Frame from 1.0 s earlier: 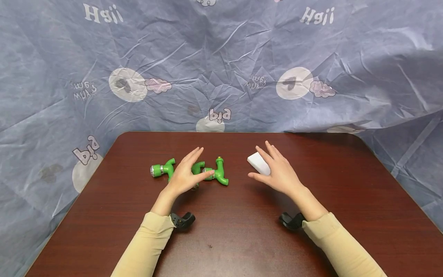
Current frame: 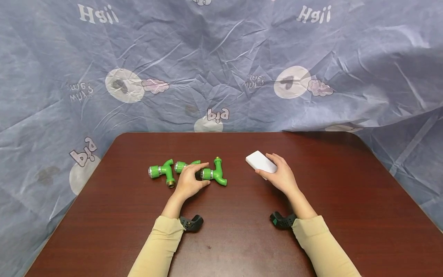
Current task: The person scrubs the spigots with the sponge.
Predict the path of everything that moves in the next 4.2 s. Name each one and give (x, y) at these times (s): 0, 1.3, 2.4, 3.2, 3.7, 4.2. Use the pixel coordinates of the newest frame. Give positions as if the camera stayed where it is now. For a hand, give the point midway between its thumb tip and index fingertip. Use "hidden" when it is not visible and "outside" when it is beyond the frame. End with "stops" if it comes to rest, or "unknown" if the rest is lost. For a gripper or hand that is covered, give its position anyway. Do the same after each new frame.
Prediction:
green spigot: (215, 174) (218, 166) (226, 165) (227, 166) stops
white sponge: (261, 163) (260, 158) (247, 157) (237, 162) (254, 152) (241, 162)
left hand: (213, 173) (214, 167) (220, 167) (225, 167) stops
right hand: (267, 162) (270, 160) (256, 161) (246, 166) (262, 155) (250, 164)

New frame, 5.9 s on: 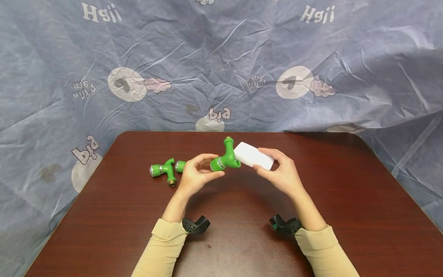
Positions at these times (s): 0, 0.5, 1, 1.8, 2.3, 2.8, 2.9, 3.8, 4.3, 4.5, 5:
green spigot: (227, 159) (222, 162) (221, 161) (227, 167) (231, 169) (224, 167) (226, 167) (222, 162) (227, 163) (229, 163) (231, 161)
white sponge: (253, 158) (247, 159) (248, 156) (249, 151) (255, 147) (242, 161) (244, 159) (242, 164) (250, 155) stops
left hand: (225, 166) (227, 168) (227, 168) (232, 173) (234, 174) (230, 170) (231, 171) (229, 168) (229, 170) (230, 169) (228, 164)
right hand: (262, 159) (257, 161) (258, 159) (259, 156) (264, 152) (253, 164) (253, 164) (255, 166) (260, 160) stops

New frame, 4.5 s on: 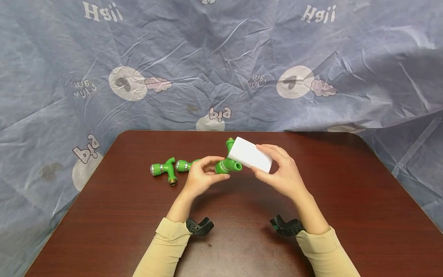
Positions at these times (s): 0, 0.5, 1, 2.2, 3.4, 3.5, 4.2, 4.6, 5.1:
left hand: (231, 168) (228, 163) (227, 161) (236, 168) (232, 164) (231, 164) (231, 163) (230, 161) (228, 160)

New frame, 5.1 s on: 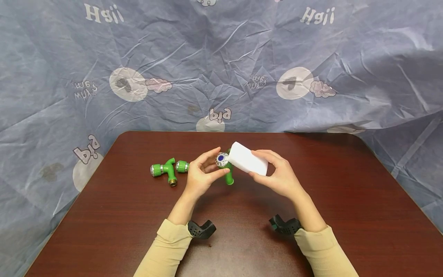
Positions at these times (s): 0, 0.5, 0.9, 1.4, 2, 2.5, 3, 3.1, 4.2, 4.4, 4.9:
left hand: (228, 160) (227, 161) (227, 159) (228, 165) (230, 169) (230, 170) (231, 169) (231, 169) (223, 163) (223, 162) (221, 158)

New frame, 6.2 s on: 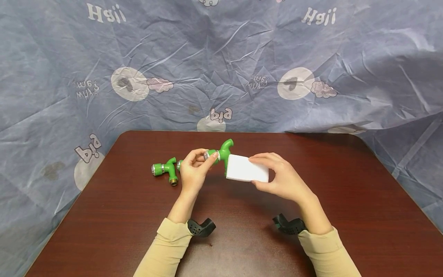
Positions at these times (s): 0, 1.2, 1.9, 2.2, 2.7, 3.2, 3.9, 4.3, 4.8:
green spigot: (223, 155) (225, 161) (227, 166) (226, 168) (227, 166) (227, 169) (228, 169) (226, 164) (222, 158)
white sponge: (247, 169) (247, 158) (246, 157) stops
left hand: (218, 154) (228, 161) (231, 164) (232, 165) (231, 163) (226, 162) (225, 157) (223, 157) (219, 154)
right hand: (257, 171) (258, 162) (256, 163) stops

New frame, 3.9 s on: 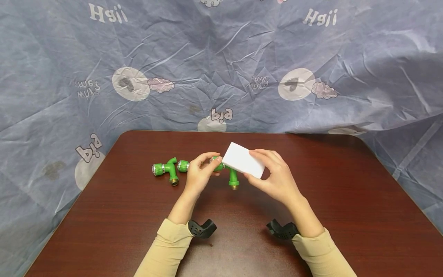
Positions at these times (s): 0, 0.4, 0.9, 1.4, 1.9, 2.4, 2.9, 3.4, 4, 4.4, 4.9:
green spigot: (229, 169) (227, 165) (223, 158) (221, 157) (220, 155) (222, 148) (230, 152) (223, 151) (231, 162) stops
white sponge: (244, 161) (245, 159) (244, 160) (243, 160) (242, 163) (253, 155) (251, 157) (252, 159) (258, 151) (258, 151) (250, 163)
left hand: (225, 157) (224, 158) (220, 155) (220, 157) (220, 155) (219, 156) (223, 157) (216, 153) (224, 156) (223, 161) (227, 165)
right hand: (253, 164) (254, 164) (254, 164) (253, 164) (253, 166) (263, 158) (258, 162) (262, 162) (268, 155) (269, 154) (260, 166)

